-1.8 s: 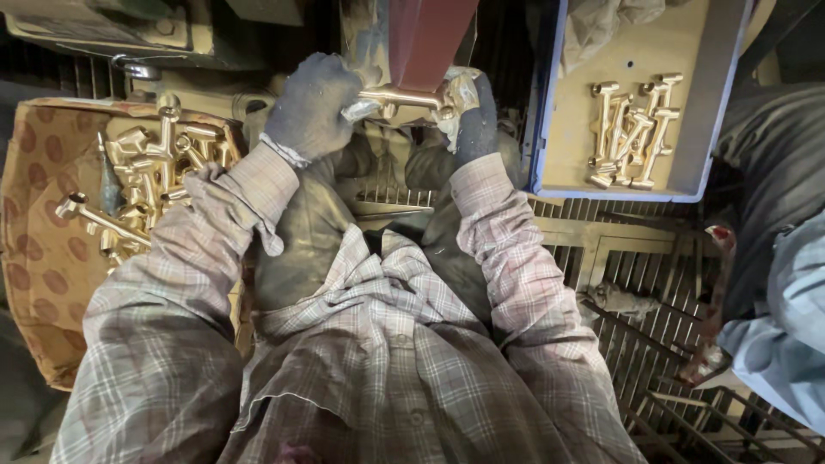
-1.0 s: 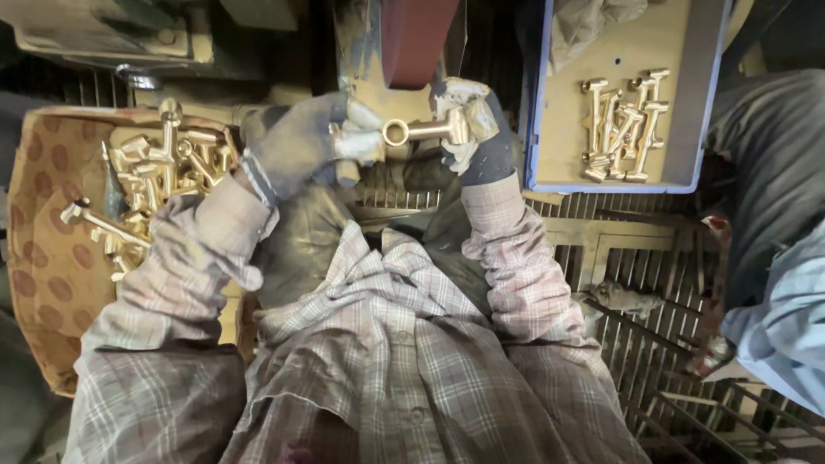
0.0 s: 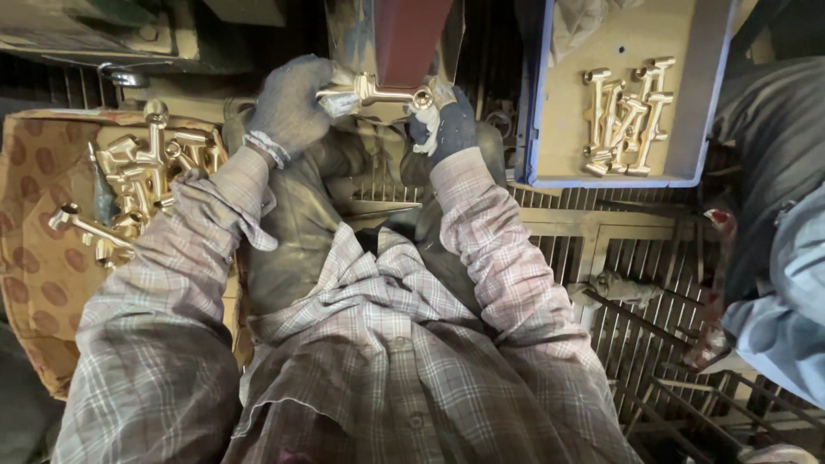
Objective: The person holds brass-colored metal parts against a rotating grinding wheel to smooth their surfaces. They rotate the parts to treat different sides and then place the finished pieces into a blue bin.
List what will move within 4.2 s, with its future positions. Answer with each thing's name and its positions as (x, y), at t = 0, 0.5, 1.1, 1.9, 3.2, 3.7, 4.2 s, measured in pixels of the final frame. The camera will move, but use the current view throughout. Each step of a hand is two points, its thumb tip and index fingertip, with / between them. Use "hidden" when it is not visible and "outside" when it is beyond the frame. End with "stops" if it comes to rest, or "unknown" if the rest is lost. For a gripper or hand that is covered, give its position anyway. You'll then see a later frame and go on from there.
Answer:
brass faucet body: (379, 95) (389, 112) (376, 94) (470, 224) (416, 169) (402, 152) (398, 139)
left hand: (350, 106)/(343, 85) (358, 105)/(367, 110) (346, 103)/(350, 82) (431, 210)/(439, 222) (372, 181)/(379, 155) (370, 158)/(375, 133) (370, 151)/(367, 122)
right hand: (441, 93)/(435, 82) (452, 87)/(441, 86) (441, 89)/(430, 84) (426, 265)/(439, 247) (493, 132)/(468, 112) (470, 127)/(465, 109) (470, 121)/(461, 106)

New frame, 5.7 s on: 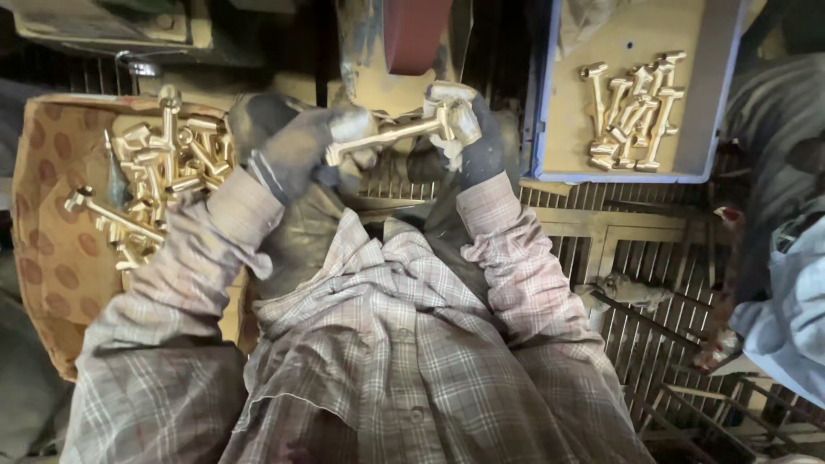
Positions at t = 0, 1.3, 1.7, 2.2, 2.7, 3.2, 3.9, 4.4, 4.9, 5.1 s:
brass faucet body: (389, 135) (388, 127) (387, 89) (385, 92) (391, 88) (391, 79) (392, 96) (427, 140) (408, 129) (395, 97)
left hand: (368, 130)/(375, 121) (331, 146)/(352, 113) (354, 98)/(355, 74) (352, 100)/(351, 79) (351, 92)/(359, 83) (360, 92)/(360, 70) (352, 100)/(358, 92) (393, 164)/(387, 129) (362, 142)/(377, 109) (366, 111)/(360, 90)
right hand: (457, 113)/(447, 92) (461, 105)/(442, 93) (450, 76)/(448, 56) (449, 90)/(446, 79) (441, 93)/(436, 84) (448, 78)/(443, 68) (474, 124)/(473, 104) (514, 124)/(527, 98) (477, 86)/(486, 94) (460, 71)/(455, 66)

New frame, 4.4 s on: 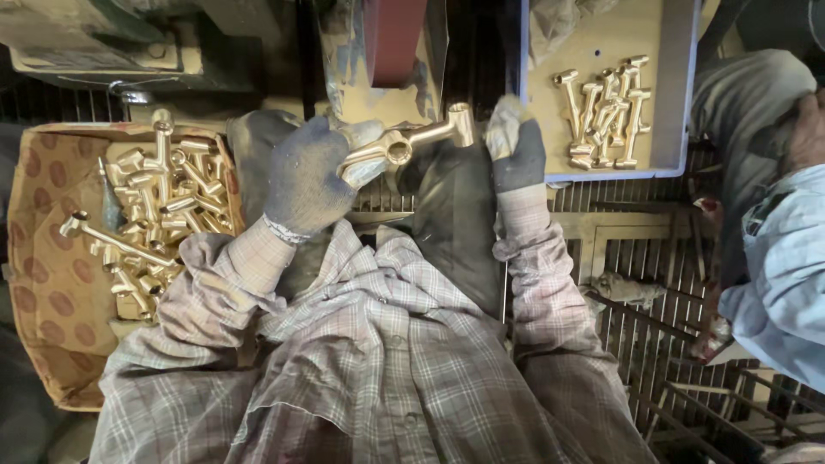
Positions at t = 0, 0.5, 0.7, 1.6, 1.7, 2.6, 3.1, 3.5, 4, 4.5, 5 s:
brass faucet body: (410, 140) (392, 134) (379, 104) (358, 101) (365, 104) (364, 104) (402, 150) (412, 162) (384, 141) (374, 89) (371, 104)
left hand: (379, 165)/(371, 132) (348, 147)/(361, 114) (351, 117)/(344, 98) (331, 108)/(340, 105) (337, 109)/(340, 99) (320, 102)/(330, 91) (390, 201)/(385, 168) (413, 234)/(425, 177) (349, 162)/(344, 144) (346, 99)/(338, 75) (335, 111)/(338, 96)
right hand: (495, 124)/(505, 99) (457, 90)/(466, 97) (440, 77)/(435, 73) (425, 97)/(415, 92) (429, 97)/(423, 88) (428, 104)/(418, 108) (443, 114)/(424, 92) (427, 111)/(399, 111) (467, 114)/(440, 101) (455, 66)/(440, 62) (435, 93)/(428, 84)

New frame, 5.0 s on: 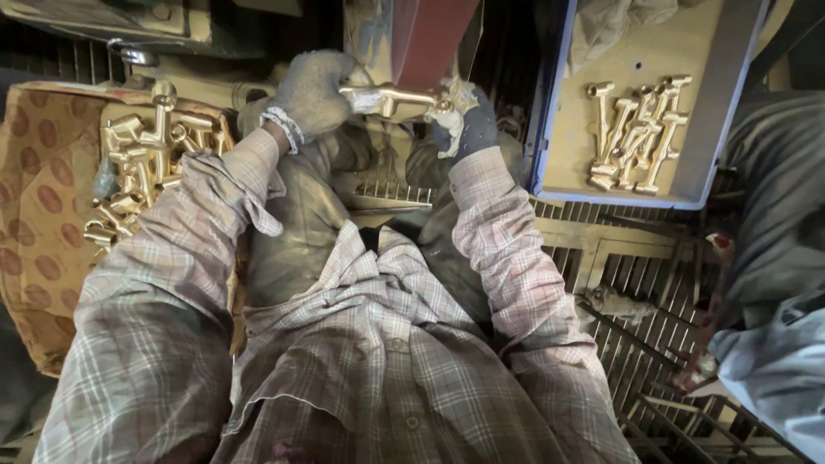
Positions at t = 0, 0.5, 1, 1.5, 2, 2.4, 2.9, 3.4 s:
brass faucet body: (397, 97) (409, 106) (407, 83) (400, 92) (401, 89) (398, 95) (433, 155) (434, 165)
left hand: (362, 101)/(367, 86) (371, 115)/(372, 104) (375, 88)/(386, 60) (371, 76)/(374, 87) (374, 95)/(373, 73) (361, 82)/(369, 80) (420, 210)/(418, 170) (428, 233)/(411, 184)
right hand: (461, 92)/(455, 82) (470, 96)/(465, 91) (479, 69)/(472, 61) (466, 81)/(456, 83) (466, 79)/(461, 66) (464, 85)/(452, 80) (493, 102)/(472, 98) (499, 114)/(469, 105)

